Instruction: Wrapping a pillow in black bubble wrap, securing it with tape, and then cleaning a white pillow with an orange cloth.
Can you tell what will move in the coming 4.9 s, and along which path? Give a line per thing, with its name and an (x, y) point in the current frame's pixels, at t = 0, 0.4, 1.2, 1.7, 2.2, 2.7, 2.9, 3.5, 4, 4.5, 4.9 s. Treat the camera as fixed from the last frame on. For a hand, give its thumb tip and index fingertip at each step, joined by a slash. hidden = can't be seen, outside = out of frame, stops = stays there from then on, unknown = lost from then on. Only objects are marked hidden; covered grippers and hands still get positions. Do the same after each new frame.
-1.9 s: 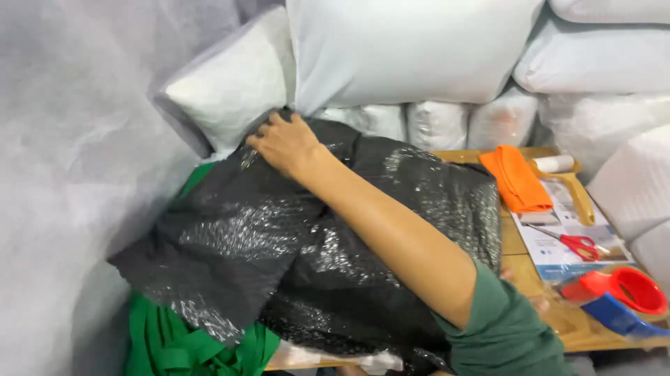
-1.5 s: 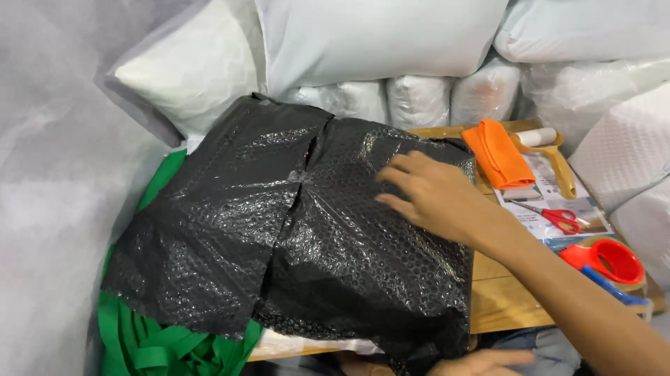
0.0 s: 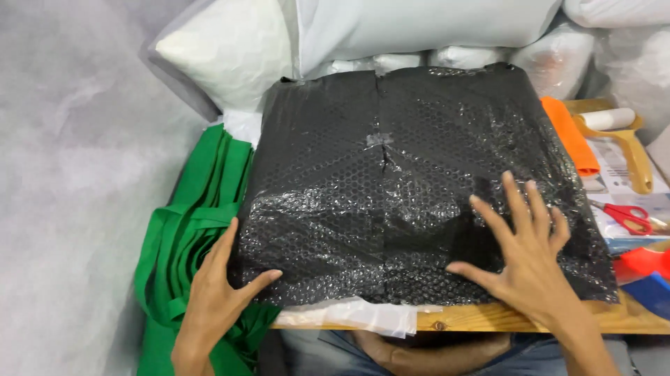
pillow wrapped in black bubble wrap: (398, 180) (396, 179) (363, 190) (369, 191) (375, 187) (384, 185) (386, 185) (378, 181) (380, 180) (372, 178) (368, 179)
left hand: (277, 274)/(233, 218) (259, 301)/(234, 242) (239, 262)/(219, 235) (221, 261)/(217, 241) (220, 258)/(218, 234) (228, 273)/(234, 247) (231, 290)/(234, 256) (247, 282)/(235, 264) (265, 292)/(258, 260) (269, 301)/(256, 260) (257, 293)/(257, 262)
right hand: (455, 268)/(475, 198) (384, 292)/(391, 242) (331, 268)/(298, 251) (326, 299)/(304, 281) (327, 321)/(324, 277) (357, 245)/(369, 196) (354, 255)/(361, 207) (356, 256)/(360, 209) (341, 294)/(357, 227) (330, 281)/(321, 277) (330, 290)/(313, 289)

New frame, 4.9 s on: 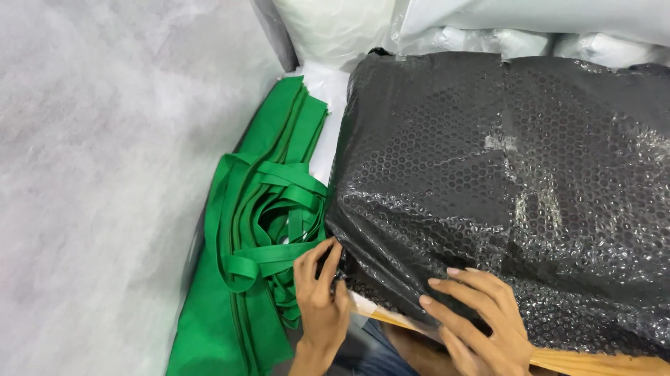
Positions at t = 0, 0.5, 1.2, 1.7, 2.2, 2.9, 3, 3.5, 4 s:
left hand: (333, 277)/(340, 245) (347, 289)/(342, 242) (341, 240)/(326, 226) (343, 244)/(340, 245) (350, 253)/(342, 242) (350, 253)/(342, 252) (349, 254)/(340, 255) (351, 259)/(350, 235) (357, 259)/(354, 240)
right hand: (444, 307)/(421, 300) (452, 307)/(431, 292) (425, 331)/(409, 319) (403, 314)/(394, 301) (402, 302)/(393, 291) (364, 279)/(382, 272) (372, 274)/(379, 274) (374, 288)/(369, 285) (378, 272)/(369, 256)

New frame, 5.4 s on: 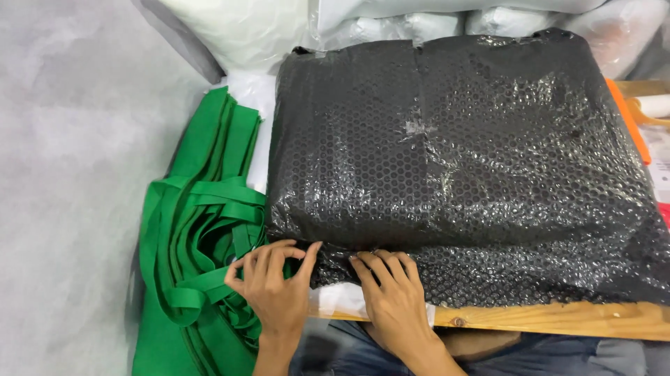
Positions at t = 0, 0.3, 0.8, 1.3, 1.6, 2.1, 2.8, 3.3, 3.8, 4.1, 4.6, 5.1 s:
pillow wrapped in black bubble wrap: (438, 159) (437, 157) (431, 154) (439, 159) (429, 152) (436, 146) (437, 146) (438, 146) (438, 143) stops
left hand: (319, 242)/(301, 258) (318, 239)/(306, 256) (327, 261)/(315, 258) (382, 236)/(400, 210) (377, 237)/(389, 207) (366, 240)/(375, 205) (370, 240)/(381, 205) (366, 241)/(382, 207) (367, 236)/(376, 201) (354, 239)/(362, 203) stops
right hand: (373, 289)/(354, 257) (393, 265)/(375, 253) (387, 259)/(380, 249) (398, 263)/(393, 258) (578, 287)/(582, 267) (659, 301)/outside (640, 291)/(658, 246) (654, 303)/(665, 257) (624, 296)/(640, 254) (590, 294)/(619, 258) (596, 277)/(627, 247) (596, 268)/(627, 240)

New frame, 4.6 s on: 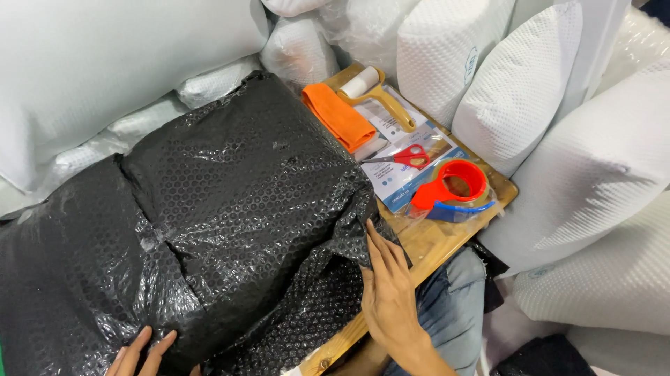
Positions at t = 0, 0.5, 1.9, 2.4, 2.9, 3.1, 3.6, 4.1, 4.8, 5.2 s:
pillow wrapped in black bubble wrap: (182, 244) (181, 246) (177, 251) (180, 251) (177, 248) (179, 248) (177, 247) (177, 252) (175, 260) (175, 260)
left hand: (194, 367)/(174, 330) (194, 362)/(172, 326) (189, 368)/(173, 330) (185, 368)/(171, 331) (188, 367)/(171, 332) (187, 367)/(171, 332) (182, 367)/(171, 332) (182, 366)/(173, 334) (169, 373)/(165, 337) (171, 369)/(167, 336)
right hand: (366, 265)/(364, 232) (355, 264)/(359, 228) (401, 257)/(380, 221) (371, 208)/(375, 227) (374, 239)/(400, 242) (372, 240)/(393, 229) (372, 233)/(377, 217) (369, 231)/(364, 228) (362, 284)/(350, 237) (375, 273)/(374, 271)

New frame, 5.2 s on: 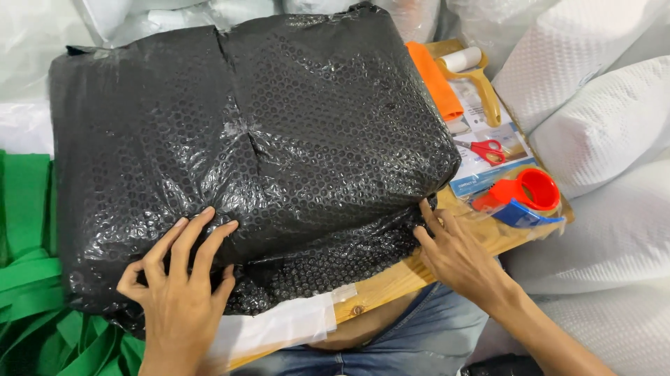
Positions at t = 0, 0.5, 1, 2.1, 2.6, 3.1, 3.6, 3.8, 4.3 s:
pillow wrapped in black bubble wrap: (251, 157) (268, 151) (282, 145) (257, 151) (263, 153) (269, 147) (267, 146) stops
left hand: (220, 258)/(231, 225) (219, 263)/(220, 251) (256, 318)/(216, 291) (216, 289)/(218, 279) (216, 289)/(227, 275) (192, 275)/(209, 269) (193, 268)/(207, 255) (198, 261)/(209, 251) (219, 262)/(242, 238)
right hand: (428, 242)/(429, 241) (441, 237)/(434, 212) (444, 205)/(448, 189) (455, 221)/(437, 208) (450, 208)/(444, 207) (443, 190)/(447, 181) (431, 177)/(437, 178) (436, 181)/(437, 178) (432, 182)/(440, 184)

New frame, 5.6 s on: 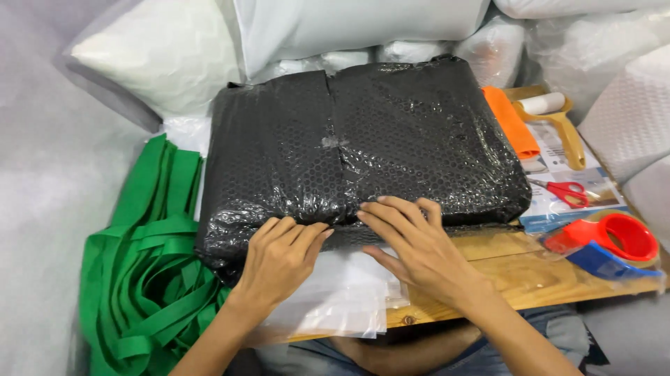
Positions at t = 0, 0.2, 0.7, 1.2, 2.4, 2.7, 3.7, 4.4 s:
left hand: (328, 229)/(325, 228) (322, 233)/(323, 231) (266, 265)/(260, 255) (220, 278)/(233, 265) (320, 232)/(319, 217) (334, 216)/(331, 212) (342, 214)/(356, 215) (318, 225)/(330, 224)
right hand: (365, 248)/(362, 216) (342, 231)/(341, 222) (347, 231)/(340, 224) (346, 231)/(340, 219) (342, 220)/(345, 219) (345, 218)/(347, 215) (398, 221)/(387, 219) outside/(667, 251)

